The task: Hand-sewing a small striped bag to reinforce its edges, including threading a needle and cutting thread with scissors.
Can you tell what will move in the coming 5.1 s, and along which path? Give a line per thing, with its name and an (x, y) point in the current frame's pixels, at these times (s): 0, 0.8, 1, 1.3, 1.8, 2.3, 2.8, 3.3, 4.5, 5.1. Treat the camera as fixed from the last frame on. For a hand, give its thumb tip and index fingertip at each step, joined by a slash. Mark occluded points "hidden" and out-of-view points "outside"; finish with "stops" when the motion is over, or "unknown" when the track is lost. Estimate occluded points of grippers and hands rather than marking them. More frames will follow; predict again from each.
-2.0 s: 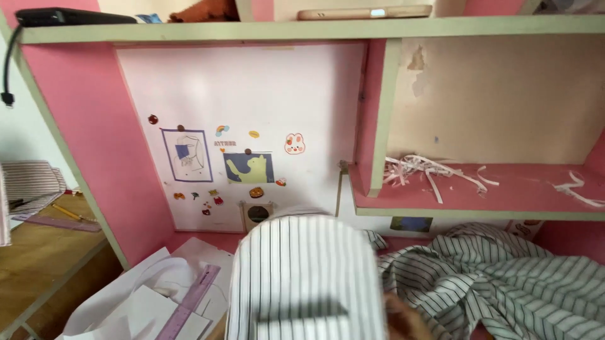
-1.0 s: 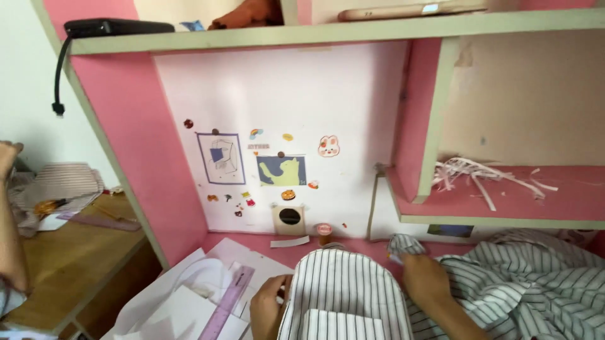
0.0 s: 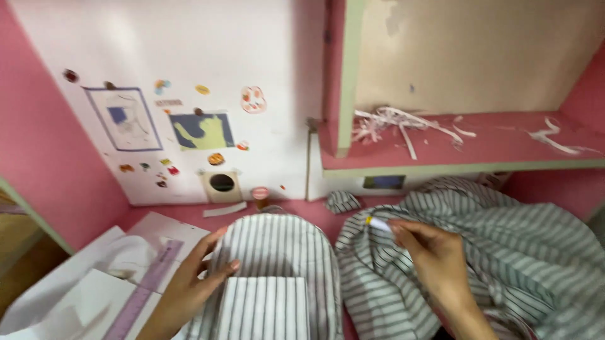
small striped bag: (268, 288) (223, 278) (179, 242) (44, 236) (37, 249) (279, 287) (309, 287) (306, 260) stops
white thread spool with yellow ends: (380, 225) (399, 220) (399, 218) (398, 220) (397, 223) (407, 215) (326, 282) outside outside outside
left hand: (231, 257)/(227, 227) (167, 241)/(167, 220) (117, 238)/(108, 211) (38, 265)/(38, 235) (106, 256)/(111, 229) (220, 253)/(226, 231) (261, 269)/(269, 277) (203, 245)/(212, 261) (230, 307)/(239, 282) outside
right hand: (394, 229)/(388, 224) (412, 225)/(410, 215) (412, 223)/(411, 213) (409, 223)/(410, 215) (407, 224)/(409, 217) (422, 221)/(422, 212) (349, 282)/(343, 267) outside outside/(283, 331) (307, 318)/(300, 306)

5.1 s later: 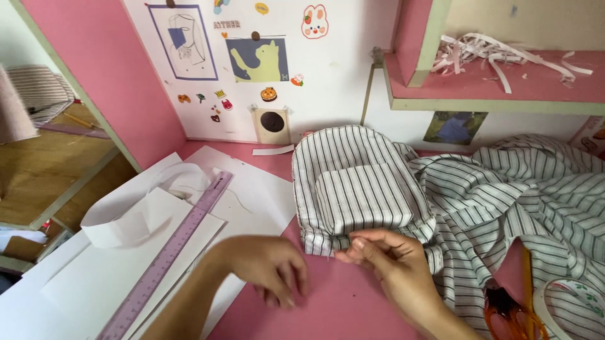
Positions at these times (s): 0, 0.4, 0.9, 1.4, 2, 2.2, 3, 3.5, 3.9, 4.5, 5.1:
sewing needle: hidden hidden (334, 235) (345, 242) (352, 245) (354, 246) (354, 245) (357, 241) hidden hidden hidden
length of white thread: (325, 266) (314, 259) (333, 253) (349, 250) (352, 248) (354, 248) (354, 248) (357, 244) hidden hidden hidden
left hand: (295, 308)/(303, 302) (290, 266)/(300, 259) (333, 230)/(327, 224) (349, 247)/(347, 244) (349, 247)/(353, 249) (349, 246)/(353, 246) (351, 246)/(355, 244) (352, 245)/(354, 241) (353, 244)/(352, 240) (349, 242)/(351, 236) (343, 237)/(351, 233)
right hand: (358, 246)/(352, 235) (334, 276)/(326, 262) (343, 260)/(336, 258) (356, 254)/(345, 244) (354, 255)/(347, 251) (356, 257)/(349, 249) (359, 258)/(352, 249) (362, 257)/(356, 247) (363, 253)/(357, 240) (364, 252)/(359, 236) (362, 246)/(352, 233)

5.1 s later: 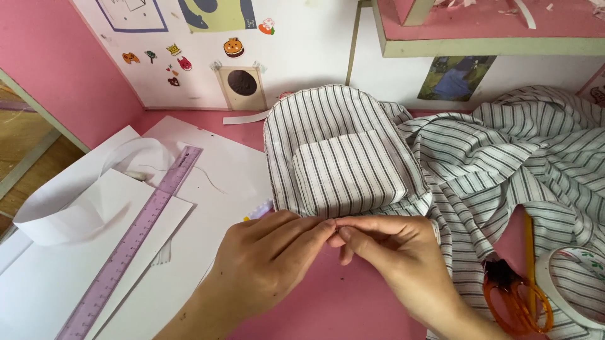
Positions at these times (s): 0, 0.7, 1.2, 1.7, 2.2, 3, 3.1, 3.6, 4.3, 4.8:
length of white thread: hidden (342, 232) (350, 228) (357, 223) (366, 219) (319, 259) (299, 249) (284, 236) (264, 220) (280, 234)
left hand: (319, 231)/(329, 225) (324, 223)/(321, 238) (317, 219)/(324, 223) (324, 223)/(328, 230) (321, 226)/(320, 231) (244, 180)/(237, 191) (242, 175)/(235, 184) (220, 155)/(223, 168) (189, 142)/(195, 152) (200, 143)/(200, 160)
right hand: (344, 236)/(332, 221) (351, 219)/(341, 211) (345, 237)/(340, 199) (347, 235)/(343, 212) (396, 207)/(419, 214) (344, 254)/(334, 260) (339, 259)/(321, 262) (337, 267)/(309, 270) (330, 290)/(302, 292) outside

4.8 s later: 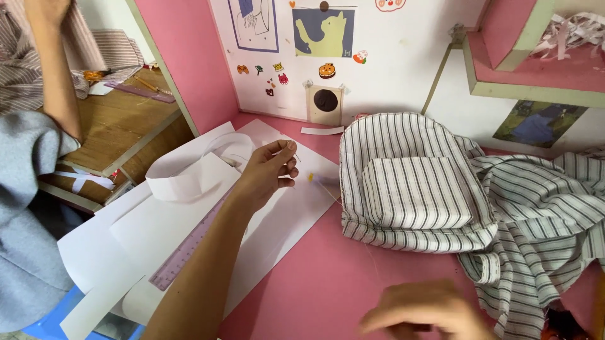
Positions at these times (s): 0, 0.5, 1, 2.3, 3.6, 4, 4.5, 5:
sewing needle: hidden hidden (316, 178) (391, 244) hidden (461, 309) (448, 300) (476, 271)
length of white thread: (354, 227) (394, 244) (360, 216) (362, 290) (333, 200) (336, 226) (337, 238) hidden
left hand: (296, 144)/(292, 157) (286, 137)/(284, 150) (316, 161)/(319, 173) (352, 207)/(366, 217) (309, 180)/(312, 186) (315, 228)/(317, 235) (315, 255)/(312, 261) (338, 168)/(338, 171)
right hand: outside (542, 269)/(524, 276) (410, 253)/(399, 246) (407, 244)/(399, 253) (573, 333)/(541, 337) (462, 325)/outside (455, 322)/(454, 338) (478, 280)/(457, 271)

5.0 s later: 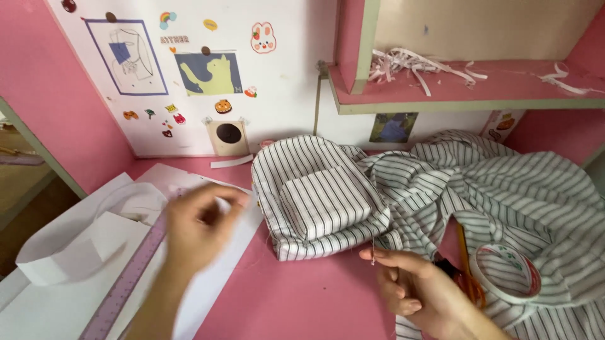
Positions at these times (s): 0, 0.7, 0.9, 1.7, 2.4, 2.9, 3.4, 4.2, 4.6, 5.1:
sewing needle: (373, 251) (341, 255) (353, 238) (412, 191) (402, 201) (410, 195) (411, 199) (414, 193) (418, 194) (413, 195)
left hand: (241, 197)/(242, 200) (326, 273)/(328, 270) (347, 263)/(350, 255) (397, 193)/(398, 203) (409, 68)/(417, 62) (422, 180)/(415, 186) (422, 202)/(422, 207) (423, 195)/(423, 199) (412, 185)/(408, 185) (373, 87)/(396, 89)
right hand: (376, 259)/(361, 257) (345, 256)/(330, 256) (352, 252)/(340, 253) (419, 193)/(404, 188) (403, 203)/(396, 198) (415, 201)/(406, 193) (416, 199)/(409, 196) (420, 197)/(415, 195) (425, 196)/(419, 194) (420, 199)/(413, 196)

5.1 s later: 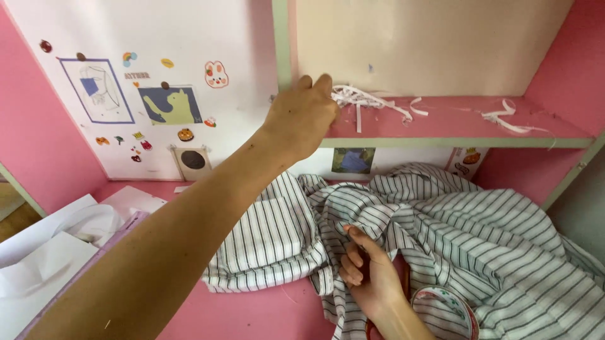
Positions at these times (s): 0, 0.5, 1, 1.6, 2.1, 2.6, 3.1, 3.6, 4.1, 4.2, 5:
sewing needle: (346, 229) (339, 228) (336, 231) (335, 231) (339, 239) (327, 261) outside (276, 296) (275, 287) (274, 287) (272, 293)
length of white thread: (289, 297) (289, 297) (289, 297) (289, 297) (289, 297) (257, 292) (223, 287) (187, 281) (189, 274) stops
left hand: (301, 122)/(324, 124) (297, 114)/(315, 119) (298, 116)/(324, 109) (335, 155)/(339, 150) (259, 281)/(255, 273) (276, 301)/(274, 302) outside/(283, 335) (275, 306)/(273, 298) (270, 293)/(271, 283) (270, 292)/(270, 284) (265, 293)/(265, 294)
right hand: (352, 234)/(346, 230) (347, 235)/(340, 228) (345, 238)/(336, 232) (342, 237)/(333, 232) (340, 249)/(334, 241) (317, 280)/(319, 285) (326, 272)/(323, 284) (302, 278)/(287, 282) (293, 292)/(277, 288) (291, 292)/(278, 280) (280, 298)/(280, 306)

